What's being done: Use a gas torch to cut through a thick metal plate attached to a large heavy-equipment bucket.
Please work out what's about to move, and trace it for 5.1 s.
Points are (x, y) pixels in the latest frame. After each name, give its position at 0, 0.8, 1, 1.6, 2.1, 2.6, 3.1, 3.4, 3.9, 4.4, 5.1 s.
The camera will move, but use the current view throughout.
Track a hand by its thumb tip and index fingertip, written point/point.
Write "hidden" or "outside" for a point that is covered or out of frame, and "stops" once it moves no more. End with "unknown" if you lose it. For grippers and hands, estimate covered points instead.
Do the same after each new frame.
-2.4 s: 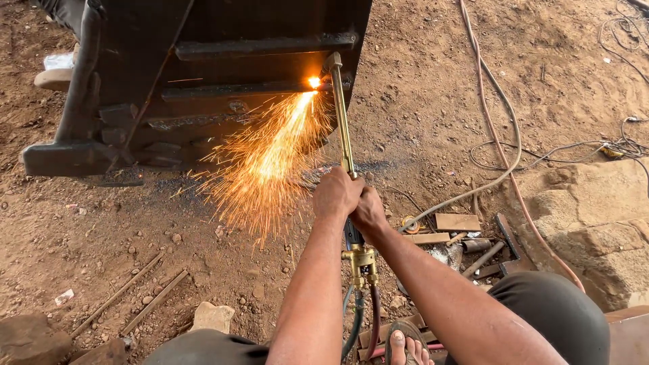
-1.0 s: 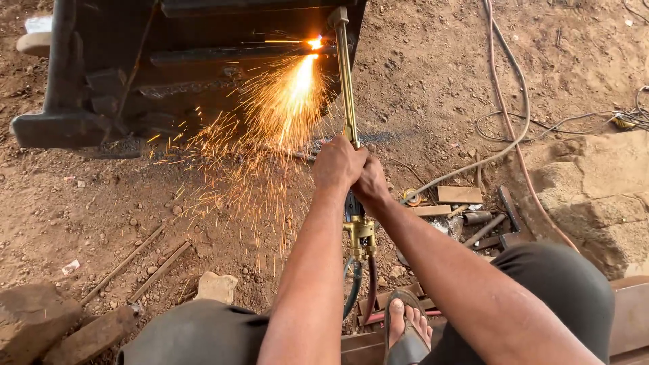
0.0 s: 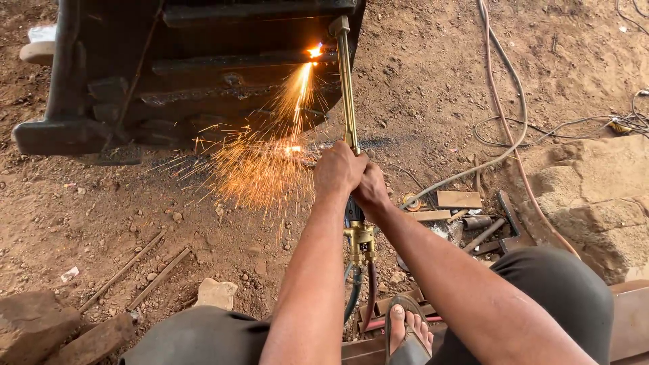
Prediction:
brass gas cutting torch with hoses: (354, 148) (351, 149) (351, 148) (349, 151) (349, 151) (349, 152) (347, 153) (346, 153) stops
left hand: (365, 158)/(350, 164) (363, 157)/(346, 161) (362, 156)/(345, 160) (354, 155)/(346, 167) (356, 155)/(343, 168) (354, 157)/(342, 168) (352, 158)/(340, 169) (351, 159)/(343, 174) (348, 160)/(339, 171) (347, 161)/(335, 172) (344, 162)/(333, 170)

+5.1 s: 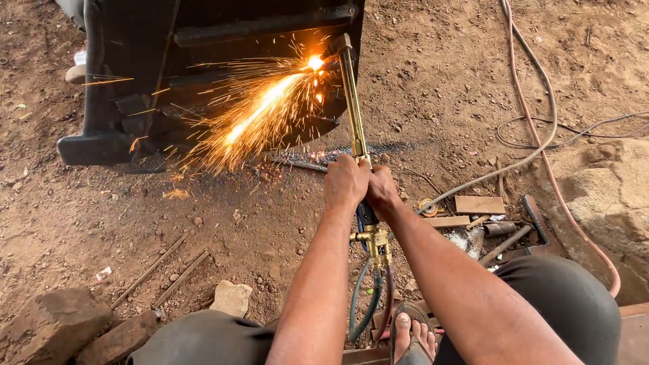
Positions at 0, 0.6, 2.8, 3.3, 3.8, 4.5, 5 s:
brass gas cutting torch with hoses: (362, 155) (361, 155) (482, 303) outside outside (319, 363) (315, 289)
right hand: (357, 169)/(359, 185) (358, 169)/(359, 183) (506, 232)/(521, 229) outside outside (321, 320)/(324, 334) (308, 260)/(312, 264)

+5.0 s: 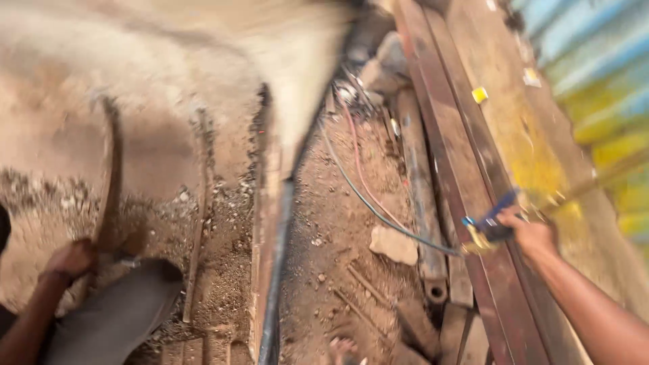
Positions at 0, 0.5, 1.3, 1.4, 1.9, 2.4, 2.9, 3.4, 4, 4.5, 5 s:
brass gas cutting torch with hoses: (542, 208) (464, 165) (581, 11) outside (423, 23) (405, 59) (415, 64) (385, 90) stops
left hand: (68, 265)/(73, 265) (171, 289)/(174, 280) (491, 195)/(451, 166) (515, 178)/(476, 151) (503, 148)/(470, 157) unknown
right hand: (504, 218)/(509, 214) (443, 184)/(448, 181) (546, 30)/(550, 34) (544, 19)/(547, 23) (419, 46)/(415, 48) (413, 83)/(408, 78) (417, 81)/(419, 92) (390, 100)/(391, 111) (388, 101)/(391, 107) stops

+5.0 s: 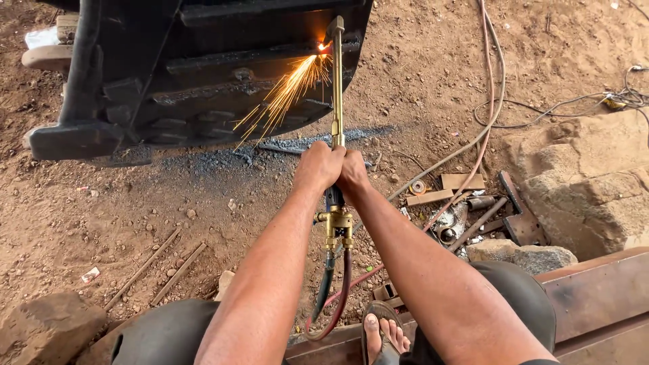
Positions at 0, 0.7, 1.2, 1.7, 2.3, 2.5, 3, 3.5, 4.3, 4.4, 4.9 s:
brass gas cutting torch with hoses: (338, 140) (337, 137) (335, 138) (334, 137) (334, 137) (335, 136) (336, 135) (339, 136) (352, 150) (351, 152) (350, 160)
left hand: (341, 149)/(335, 165) (340, 146)/(335, 163) (338, 145)/(330, 159) (337, 146)/(331, 161) (336, 153)/(328, 153) (338, 144)/(331, 159) (339, 143)/(331, 157) (347, 145)/(338, 159) (366, 157)/(356, 168) (368, 157)/(356, 174) (362, 162)/(345, 183)
right hand: (327, 155)/(328, 167) (328, 164)/(333, 168) (331, 169)/(334, 167) (331, 175)/(336, 169) (332, 184)/(336, 171) (334, 179)/(336, 170) (325, 167)/(330, 169) (331, 153)/(332, 162) (352, 158)/(342, 169) (352, 159)/(341, 170) (346, 162)/(335, 172)

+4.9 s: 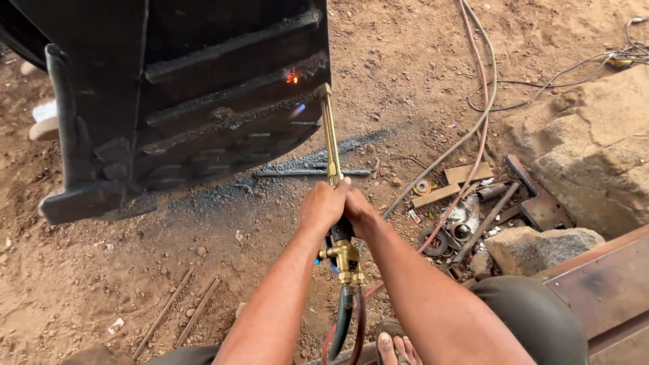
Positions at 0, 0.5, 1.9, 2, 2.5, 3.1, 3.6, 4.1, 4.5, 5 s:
left hand: (346, 181)/(338, 206) (351, 177)/(335, 199) (341, 181)/(326, 197) (341, 181)/(327, 197) (341, 182)/(332, 203) stops

